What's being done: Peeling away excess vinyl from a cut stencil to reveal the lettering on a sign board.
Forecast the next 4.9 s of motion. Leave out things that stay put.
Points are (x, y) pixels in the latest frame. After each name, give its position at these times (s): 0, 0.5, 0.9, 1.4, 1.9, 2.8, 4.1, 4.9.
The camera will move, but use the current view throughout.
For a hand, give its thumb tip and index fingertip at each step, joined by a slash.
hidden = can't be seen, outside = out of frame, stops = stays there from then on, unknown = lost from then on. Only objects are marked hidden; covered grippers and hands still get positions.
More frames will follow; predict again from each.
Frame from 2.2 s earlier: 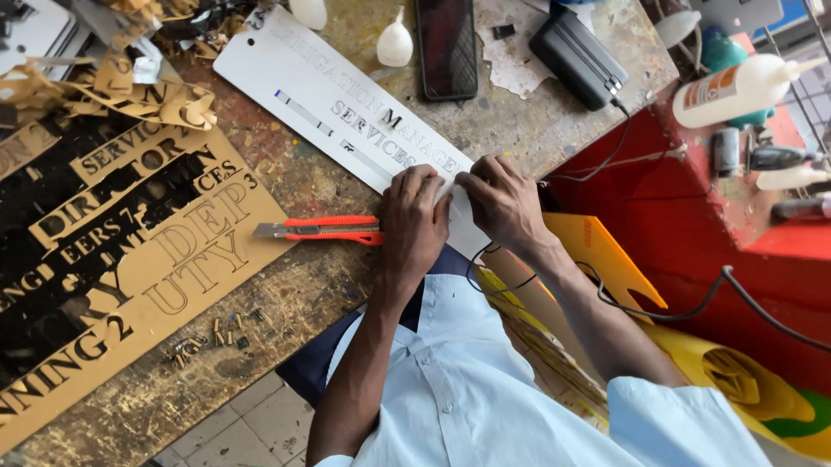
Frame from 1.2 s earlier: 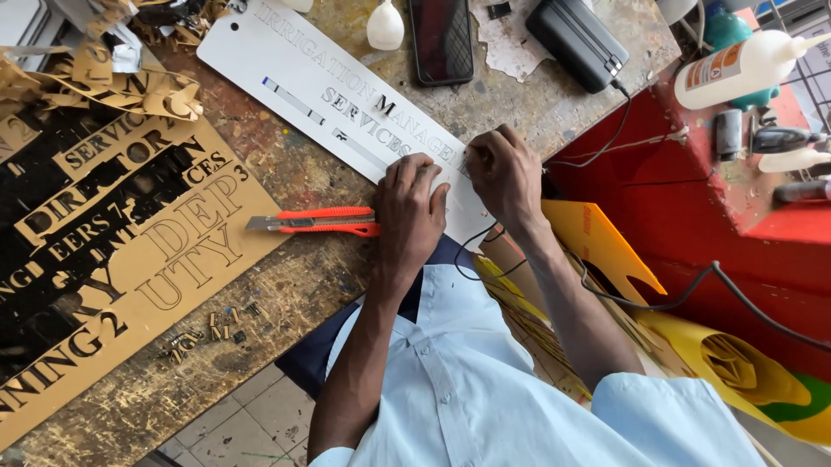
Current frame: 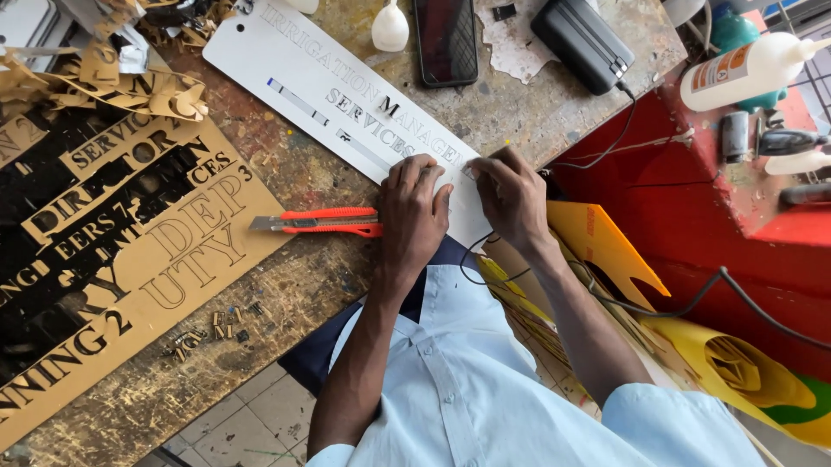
right hand: (480, 169)/(470, 166) (471, 175)/(463, 174) (482, 172)/(475, 169) (482, 170)/(472, 170) (475, 176)/(468, 177) (473, 182)/(466, 184) (482, 180)/(476, 184) (483, 182)/(479, 183)

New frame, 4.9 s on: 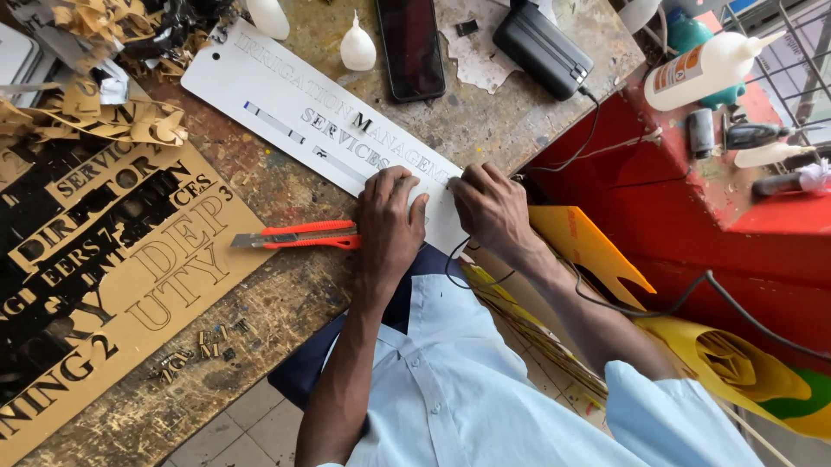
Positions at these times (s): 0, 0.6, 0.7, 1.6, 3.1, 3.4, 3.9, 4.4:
left hand: (427, 194)/(419, 183) (428, 194)/(420, 182) (427, 193)/(420, 182) (425, 195)/(419, 184) (444, 201)/(428, 170) stops
right hand: (459, 190)/(455, 191) (453, 184)/(449, 186) (455, 191)/(450, 194) (478, 191)/(477, 191) (460, 182)/(451, 181) (468, 190)/(460, 190) stops

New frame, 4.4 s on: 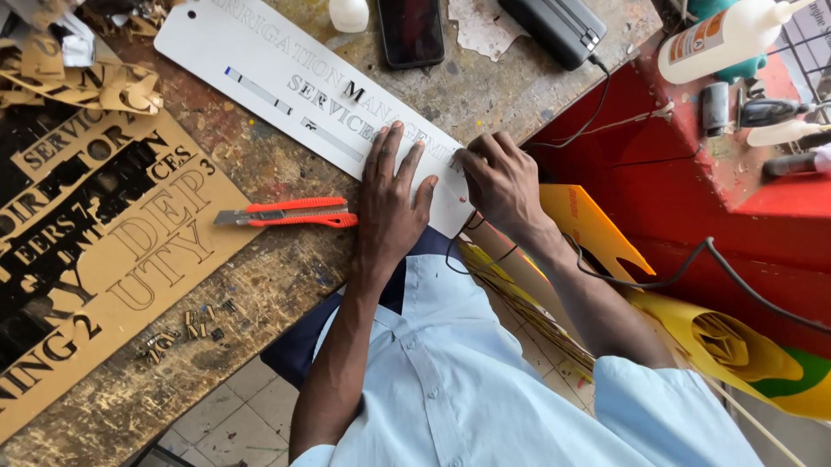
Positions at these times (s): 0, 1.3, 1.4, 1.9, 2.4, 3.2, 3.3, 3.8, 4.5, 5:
right hand: (466, 157)/(462, 162) (461, 179)/(453, 178) (462, 174)/(455, 173) (467, 172)/(457, 175) (465, 170)/(455, 172) (476, 168)/(468, 171) (472, 160)/(463, 162) (470, 183)/(462, 187) (482, 176)/(473, 177) (494, 179)/(486, 183)

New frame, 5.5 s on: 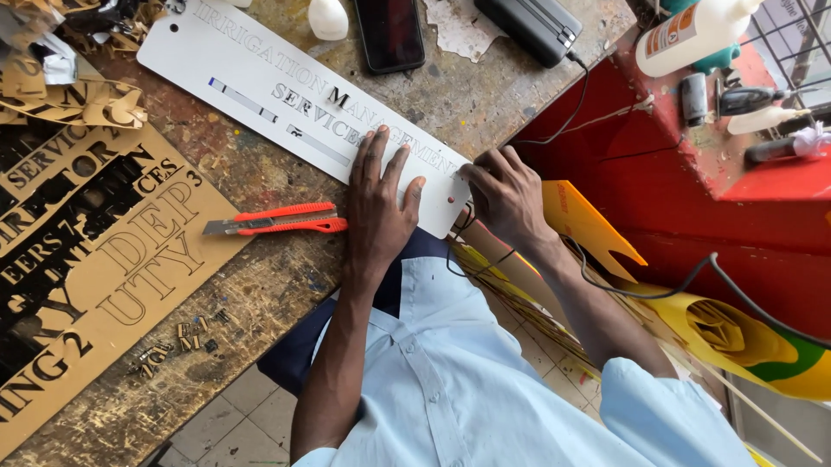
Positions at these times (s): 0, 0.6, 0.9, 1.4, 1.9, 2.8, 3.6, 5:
right hand: (471, 172)/(465, 176) (464, 189)/(452, 188) (462, 186)/(449, 185) (461, 194)/(452, 189) (468, 191)/(476, 188) (482, 152)/(471, 147) (472, 165)/(458, 170) (473, 169)/(481, 153)

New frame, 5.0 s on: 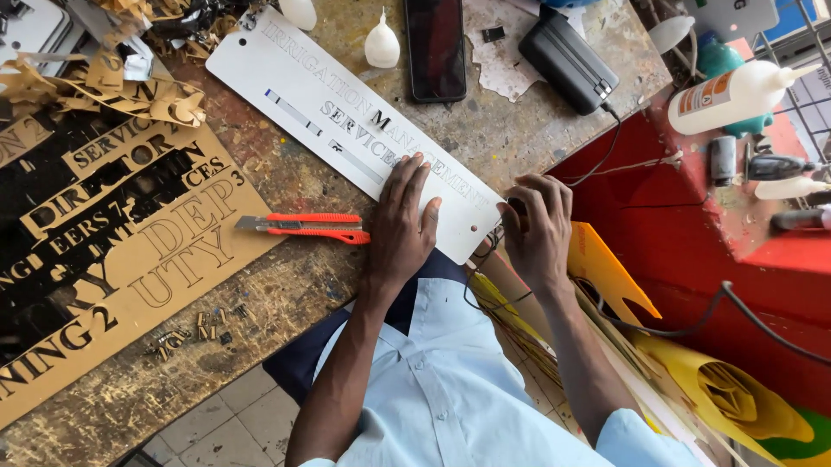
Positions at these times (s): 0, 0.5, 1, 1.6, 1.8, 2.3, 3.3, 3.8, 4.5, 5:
left hand: (438, 197)/(430, 165) (431, 199)/(415, 155) (430, 198)/(412, 155) (430, 199)/(413, 159) (429, 199)/(414, 159) (432, 198)/(416, 160) (469, 215)/(438, 166) (515, 274)/(520, 248) (330, 274)/(351, 232) (227, 299)/(245, 222)
right hand: (499, 203)/(509, 188) (451, 165)/(444, 168) (453, 172)/(444, 176) (442, 168)/(437, 168) (444, 176)/(442, 179) (440, 169)/(440, 171) (507, 218)/(507, 202) (528, 218)/(534, 211) (391, 322)/(350, 257) (283, 349)/(246, 277)

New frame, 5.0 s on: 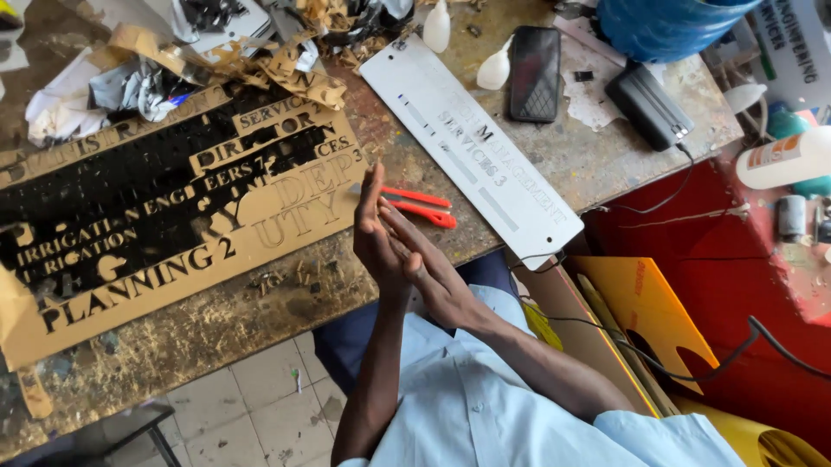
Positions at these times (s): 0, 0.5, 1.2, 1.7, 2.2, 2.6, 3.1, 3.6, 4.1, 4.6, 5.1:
orange utility knife: (408, 204) (408, 204) (408, 204) (394, 182) (390, 196) (398, 218) (395, 211) (404, 205) (404, 204) (404, 209) (428, 192)
black letter sheet with brown backing paper: (175, 213) (175, 213) (175, 213) (175, 213) (175, 213) (175, 213) (175, 213) (187, 197) (184, 205) (183, 214) (211, 207)
left hand: (368, 214)/(386, 163) (309, 236)/(340, 201) (363, 252)/(355, 229) (242, 257)/(231, 240) (255, 253)/(237, 240) (347, 238)/(323, 208) (360, 231)/(332, 205) (361, 219)/(346, 192) (355, 226)/(353, 213) (385, 239)/(375, 235) (413, 228)/(403, 224)
right hand: (408, 258)/(383, 202) (346, 281)/(315, 235) (373, 242)/(357, 217) (383, 201)/(385, 176) (373, 195)/(367, 174) (385, 212)/(378, 196) (385, 202)/(372, 193) (397, 186)/(377, 192) (394, 195)/(381, 186) (379, 217)/(380, 187) (400, 205)/(402, 169)

